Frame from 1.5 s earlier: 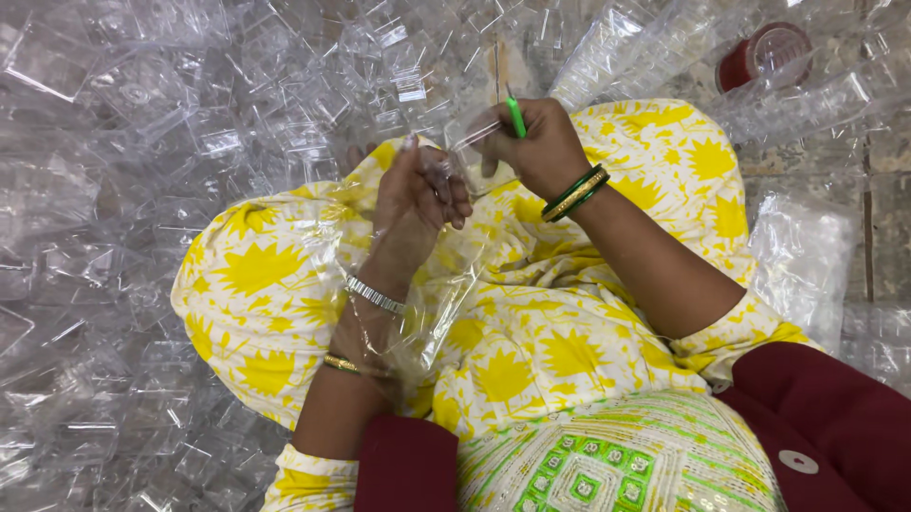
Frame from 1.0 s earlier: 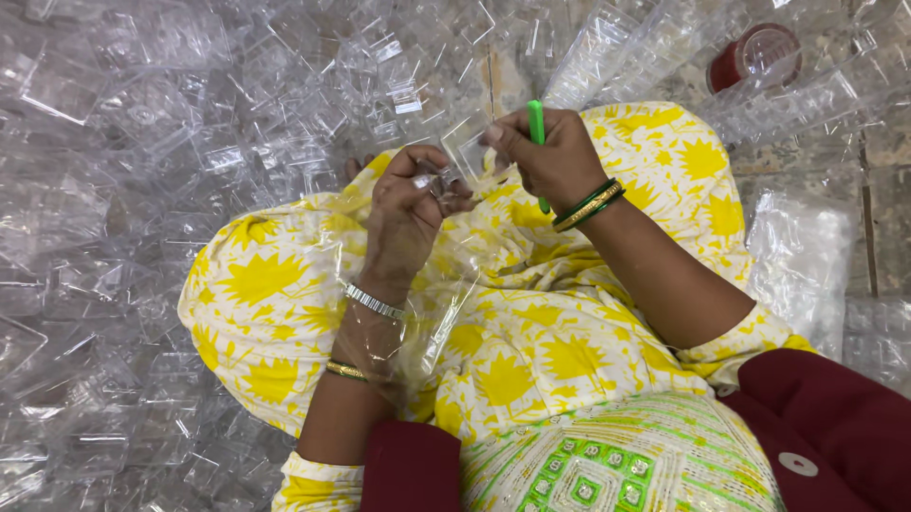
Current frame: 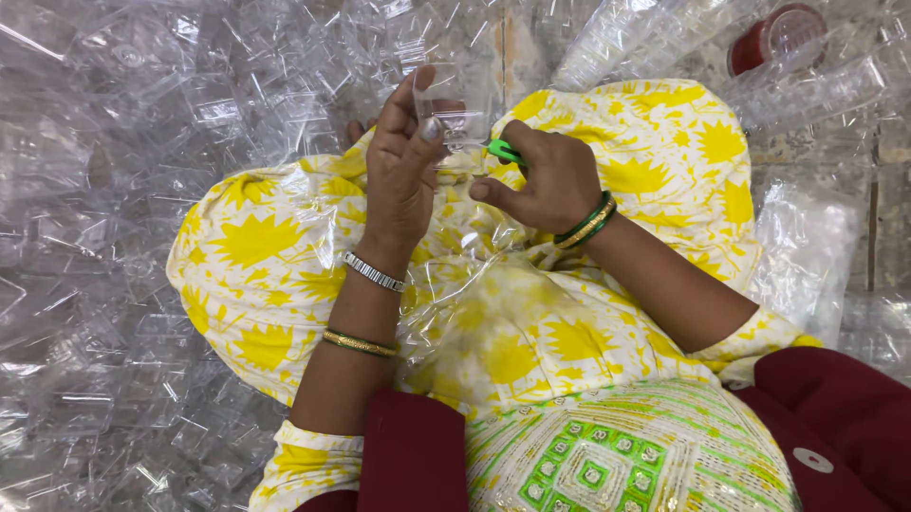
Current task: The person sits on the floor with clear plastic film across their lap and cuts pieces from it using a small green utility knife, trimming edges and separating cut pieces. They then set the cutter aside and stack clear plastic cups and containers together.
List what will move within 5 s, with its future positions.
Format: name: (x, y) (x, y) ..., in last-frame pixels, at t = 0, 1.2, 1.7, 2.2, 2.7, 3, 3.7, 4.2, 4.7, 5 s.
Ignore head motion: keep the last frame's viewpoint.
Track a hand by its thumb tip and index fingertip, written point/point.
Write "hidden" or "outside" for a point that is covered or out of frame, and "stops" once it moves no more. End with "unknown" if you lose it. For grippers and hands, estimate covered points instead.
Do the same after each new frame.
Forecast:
green utility knife: (503, 151) (507, 136) (527, 145) (763, 40) (769, 34) (779, 18) (465, 86) (466, 81) (537, 76) (555, 103)
small clear plastic container: (453, 108) (432, 115) (430, 123) hidden hidden hidden hidden hidden hidden hidden
small clear plastic container: hidden hidden hidden hidden hidden hidden hidden (434, 88) (450, 71) (460, 97)
clear plastic film bag: (448, 277) (448, 278) (442, 280) (438, 267) (438, 260) (433, 263) (439, 266) (439, 266) (444, 264) (447, 275)
left hand: (436, 132)/(423, 74) (427, 137)/(403, 79) (439, 148)/(404, 90) (441, 144)/(431, 90) (431, 143)/(428, 97) (405, 125)/(401, 94) (393, 117)/(383, 102) (407, 121)/(390, 107) (406, 114)/(414, 101) (410, 121)/(431, 120)
right hand: (469, 191)/(511, 159) (469, 151)/(510, 156) (474, 158)/(513, 151) (741, 36)/(730, 28) (757, 35)/(753, 32) outside/(763, 15) (439, 95)/(453, 92) (444, 87)/(445, 89) (497, 87)/(489, 83) (506, 108)/(496, 103)

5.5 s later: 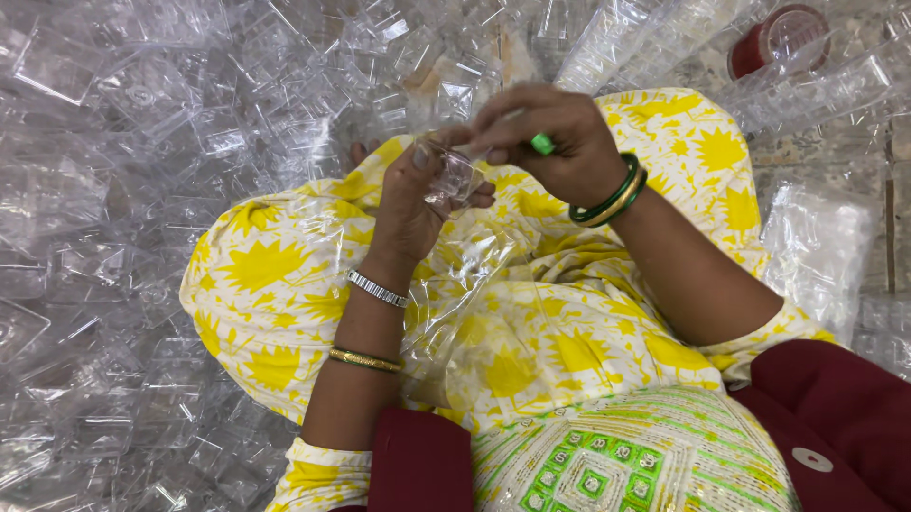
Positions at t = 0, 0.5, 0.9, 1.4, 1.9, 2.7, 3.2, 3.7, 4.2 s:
green utility knife: (542, 144) (515, 133) (512, 141) (514, 137) (536, 142) (497, 141) (502, 142) (490, 161) (491, 166)
small clear plastic container: (451, 171) (457, 150) (452, 149) (449, 129) (445, 126) (434, 128) stops
left hand: (421, 152)/(457, 127) (460, 186)/(445, 118) (465, 183)/(436, 119) (466, 167)/(436, 111) (400, 149)/(413, 93) (420, 157)/(418, 99) (444, 156)/(422, 110) (441, 152)/(422, 115) (446, 155)/(425, 119)
right hand: (499, 147)/(494, 136) (478, 193)/(512, 132) (474, 178)/(522, 157) (475, 160)/(519, 155) (488, 153)/(489, 132) (457, 169)/(506, 155) (459, 173)/(515, 154) (455, 182)/(510, 170) (459, 191)/(510, 176)

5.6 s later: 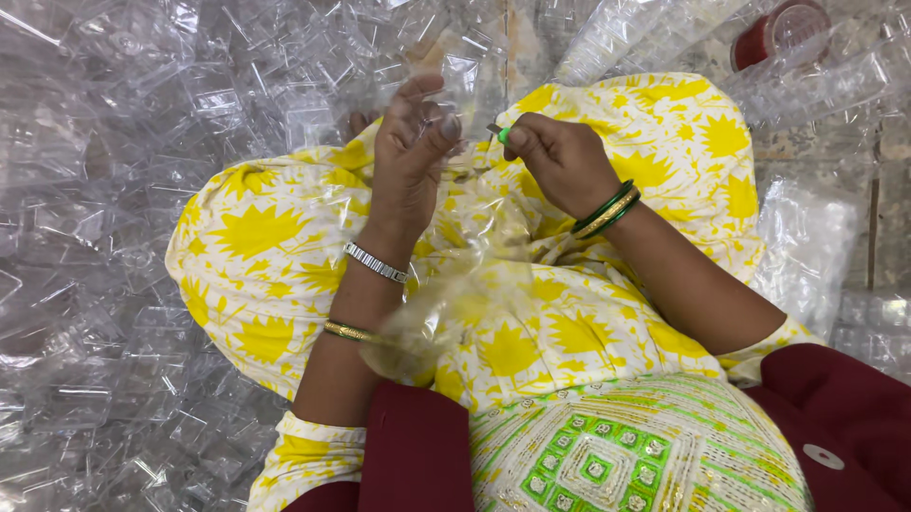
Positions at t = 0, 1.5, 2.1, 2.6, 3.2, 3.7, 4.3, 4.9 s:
green utility knife: (504, 135) (484, 162) (487, 155) (508, 163) (548, 130) (549, 114) (523, 134) (533, 116)
small clear plastic container: (434, 108) (435, 116) (427, 114) (426, 115) (462, 135) (452, 140) (452, 138) (462, 153)
clear plastic film bag: (444, 270) (420, 264) (432, 264) (455, 277) (456, 268) (453, 269) (433, 257) (436, 259)
left hand: (453, 127)/(430, 77) (454, 132)/(437, 91) (451, 129)/(430, 85) (445, 118)/(430, 75) (459, 138)/(452, 71) (426, 124)/(457, 91) (457, 148)/(440, 78) (433, 138)/(478, 108)
right hand: (509, 133)/(516, 149) (450, 186)/(498, 179) (448, 187)/(503, 175) (478, 169)/(508, 173) (501, 139)/(501, 126) (516, 145)/(528, 112) (494, 147)/(528, 147) (514, 185)/(542, 131)

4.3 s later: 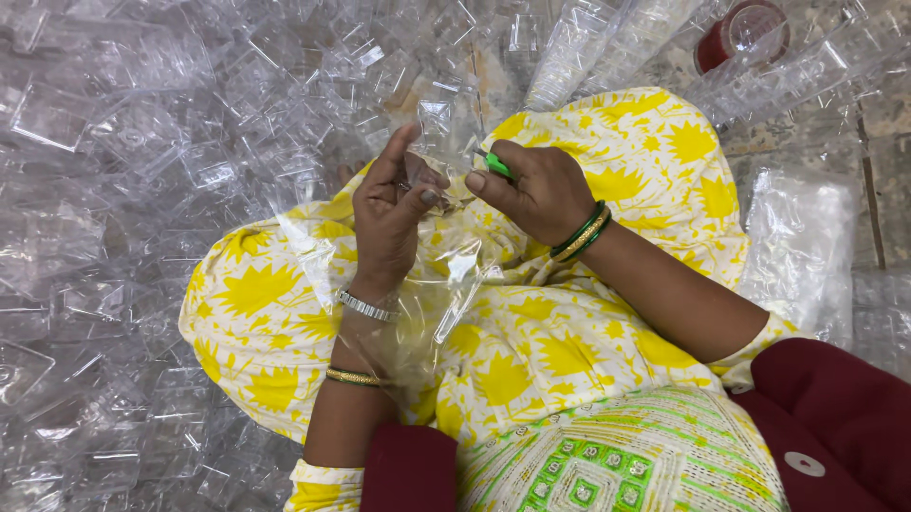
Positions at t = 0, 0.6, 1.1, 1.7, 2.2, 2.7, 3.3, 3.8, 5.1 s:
green utility knife: (497, 165) (502, 148) (554, 178) (714, 202) hidden hidden hidden hidden hidden
small clear plastic container: (431, 178) (441, 191) (423, 179) (407, 204) (411, 195) (412, 191) (437, 171) hidden hidden
stack of clear plastic containers: (639, 37) (639, 37) (639, 37) (639, 37) (639, 37) (631, 43) (716, 31) (495, 108) (454, 108)
clear plastic film bag: (427, 292) (428, 294) (430, 296) (426, 316) (430, 317) (436, 311) (447, 309) stops
left hand: (435, 187)/(414, 125) (409, 183)/(452, 147) (415, 187)/(401, 140) (381, 182)/(405, 158) (419, 188)/(400, 155) (416, 180)/(405, 156) (464, 196)/(434, 151) (474, 217)/(449, 147) (419, 172)/(420, 140)
right hand: (470, 182)/(505, 176) (493, 215)/(516, 159) (531, 199)/(558, 186) (699, 186)/(711, 193) (560, 128)/(599, 81) (612, 99)/(653, 51) (733, 49)/(751, 16) (526, 165)/(506, 77) (596, 14)/outside

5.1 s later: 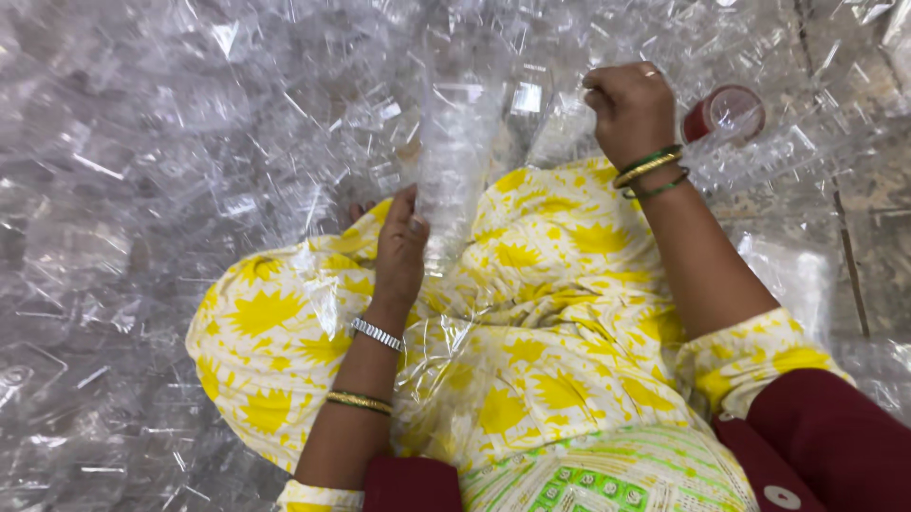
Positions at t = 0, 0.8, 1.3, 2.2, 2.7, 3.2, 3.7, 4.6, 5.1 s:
stack of clear plastic containers: (455, 164) (434, 158) (376, 164) (433, 140) (450, 152) (445, 168) (548, 161) (475, 240) (491, 233)
clear plastic film bag: (434, 353) (437, 354) (441, 353) (438, 349) (435, 347) (421, 339) (432, 333) (376, 334) (375, 338)
left hand: (421, 216)/(426, 187) (426, 220)/(399, 183) (362, 214)/(388, 184) (392, 220)/(412, 187) (404, 222)/(422, 188) (406, 240)/(411, 188) (468, 249)/(449, 253) (319, 279)/(295, 258) (232, 300)/(213, 293)
right hand: (590, 90)/(590, 75) (568, 139)/(562, 114) (476, 257)/(434, 238) (491, 225)/(472, 172) (510, 215)/(496, 172) (475, 274)/(519, 149) (538, 251)/(535, 195) (525, 344)/(494, 306) (553, 326)/(517, 278)

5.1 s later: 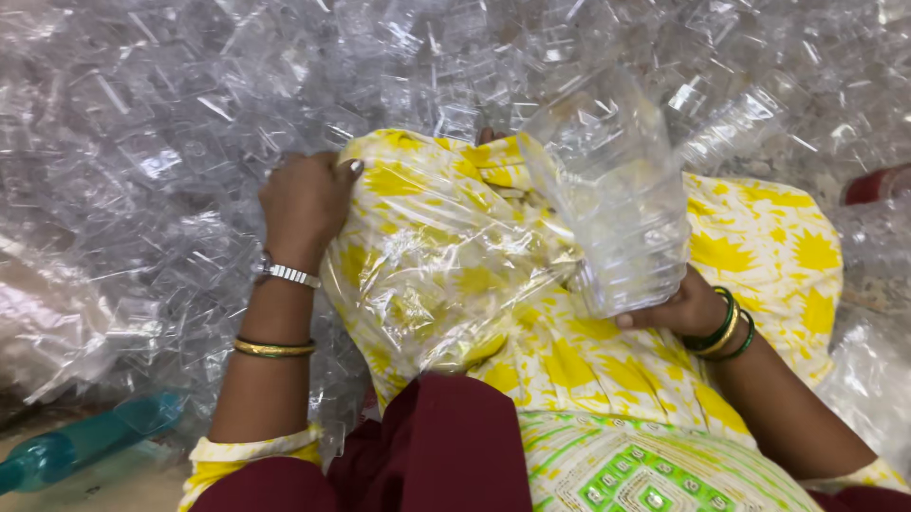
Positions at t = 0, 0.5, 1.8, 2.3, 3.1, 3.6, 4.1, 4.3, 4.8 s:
stack of clear plastic containers: (615, 206) (704, 149) (733, 188) (694, 214) (669, 209) (693, 222) (690, 199) (613, 218) (631, 209)
clear plastic film bag: (448, 263) (483, 234) (581, 122) (585, 122) (558, 108) (617, 142) (581, 109) (609, 97) (592, 150)
left hand: (349, 171)/(335, 159) (354, 134)/(346, 150) (595, 210)/(598, 204) (593, 235)/(596, 212) (561, 233)/(569, 217) (549, 204)/(541, 194) (516, 141)/(551, 47) (529, 135)/(600, 33) (584, 317)/(688, 285)
right hand: (622, 325)/(607, 266) (655, 285)/(664, 212) (657, 298)/(682, 219) (646, 311)/(658, 242) (626, 309)/(632, 247) (639, 319)/(645, 262) (658, 318)/(694, 241) (644, 332)/(667, 253) (682, 280)/(653, 243)

